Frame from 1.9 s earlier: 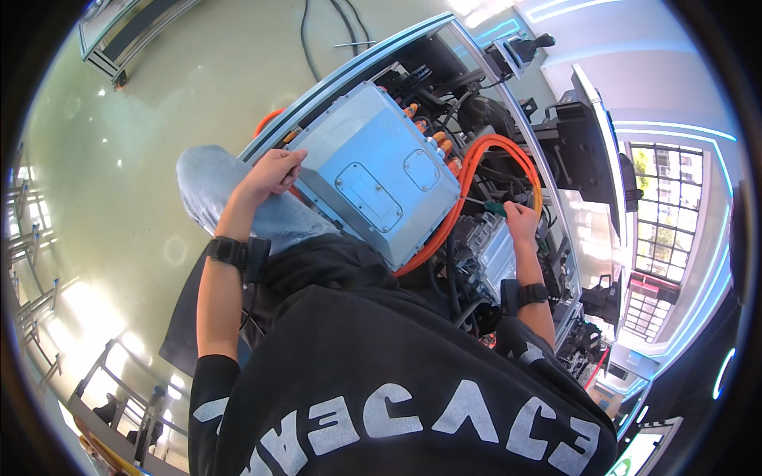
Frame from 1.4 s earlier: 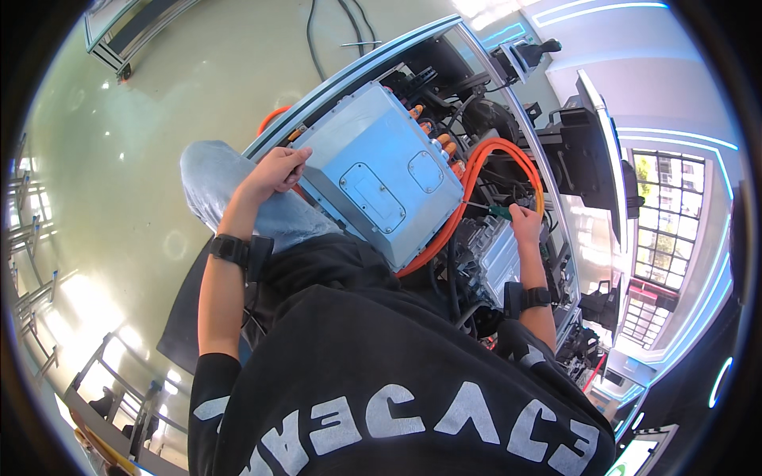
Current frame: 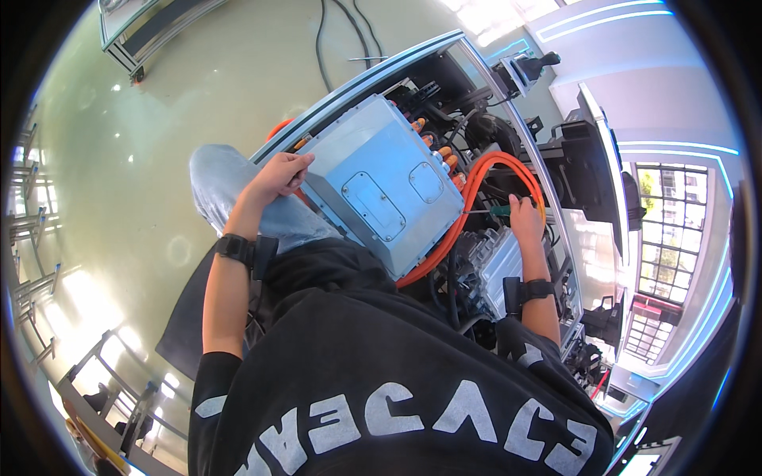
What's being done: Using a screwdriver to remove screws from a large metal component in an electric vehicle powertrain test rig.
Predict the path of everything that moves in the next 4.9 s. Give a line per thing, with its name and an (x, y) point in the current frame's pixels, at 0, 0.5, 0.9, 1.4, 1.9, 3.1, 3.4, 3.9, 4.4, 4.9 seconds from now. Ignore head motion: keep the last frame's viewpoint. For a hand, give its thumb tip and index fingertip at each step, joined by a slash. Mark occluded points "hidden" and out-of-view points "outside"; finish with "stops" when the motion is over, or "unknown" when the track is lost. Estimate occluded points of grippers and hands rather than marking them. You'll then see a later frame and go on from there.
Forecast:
green-handled screwdriver: (494, 211) (496, 209) (495, 212) (478, 218) hidden (505, 211) stops
right hand: (509, 205)/(517, 200) (507, 205)/(515, 193) (509, 208)/(512, 192) (480, 226)/(479, 224) (460, 211)/(460, 210) (459, 210)/(460, 209) (460, 212)/(461, 211) (458, 209)/(460, 207) (460, 207)/(465, 204) (460, 208)/(467, 205)

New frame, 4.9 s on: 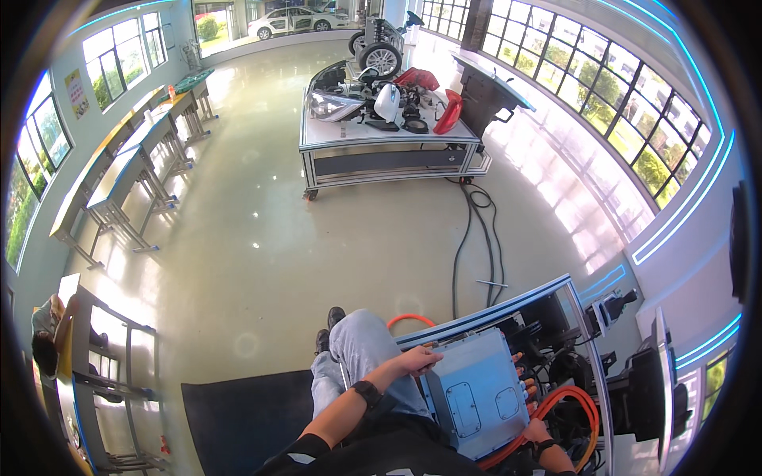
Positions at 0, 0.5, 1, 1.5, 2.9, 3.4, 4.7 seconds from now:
right hand: (522, 428)/(529, 427) (522, 428)/(526, 427) (523, 426)/(526, 425) (523, 433)/(524, 435) (522, 428)/(526, 426) (526, 426)/(529, 424) (458, 361)/(448, 365)

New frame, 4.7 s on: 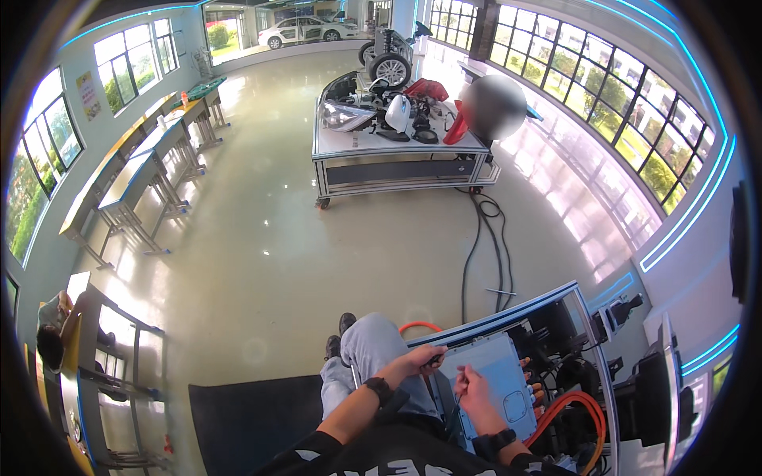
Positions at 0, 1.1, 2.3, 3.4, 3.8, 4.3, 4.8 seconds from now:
green-handled screwdriver: hidden (530, 471) (532, 465) (551, 453) (561, 464) hidden hidden
left hand: (446, 347)/(437, 360) (443, 347)/(435, 359) (444, 347)/(436, 359) (448, 354)/(438, 366) (353, 359)/(347, 372) (281, 375)/(285, 388) (347, 353)/(344, 367)
right hand: (469, 365)/(459, 369) (524, 455)/(522, 443) (529, 455)/(525, 454) (543, 455)/(539, 451) (556, 461)/(557, 463) (559, 452)/(563, 453) (546, 467)/(549, 470)

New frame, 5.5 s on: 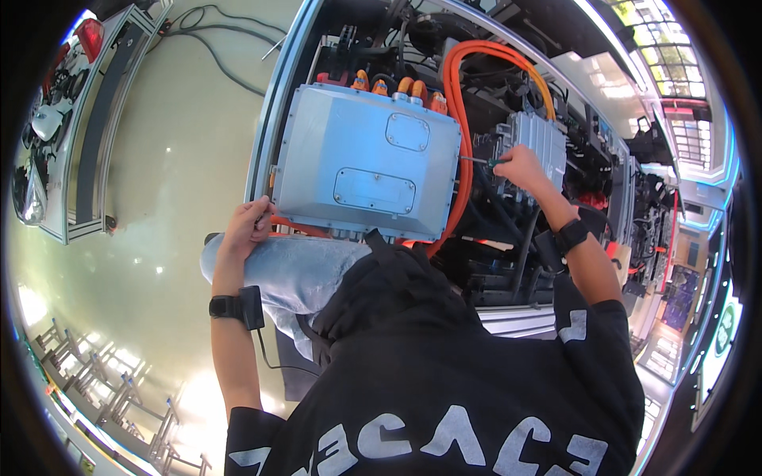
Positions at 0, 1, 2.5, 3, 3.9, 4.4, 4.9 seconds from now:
left hand: (269, 198)/(277, 212) (253, 195)/(265, 206) (243, 197)/(254, 208) (247, 197)/(259, 204) stops
right hand: (501, 172)/(504, 169) (491, 166)/(499, 167) (489, 167)/(488, 163) (488, 151)/(488, 154) (499, 153)/(493, 155) (487, 148)/(490, 156) (481, 149)/(487, 157)

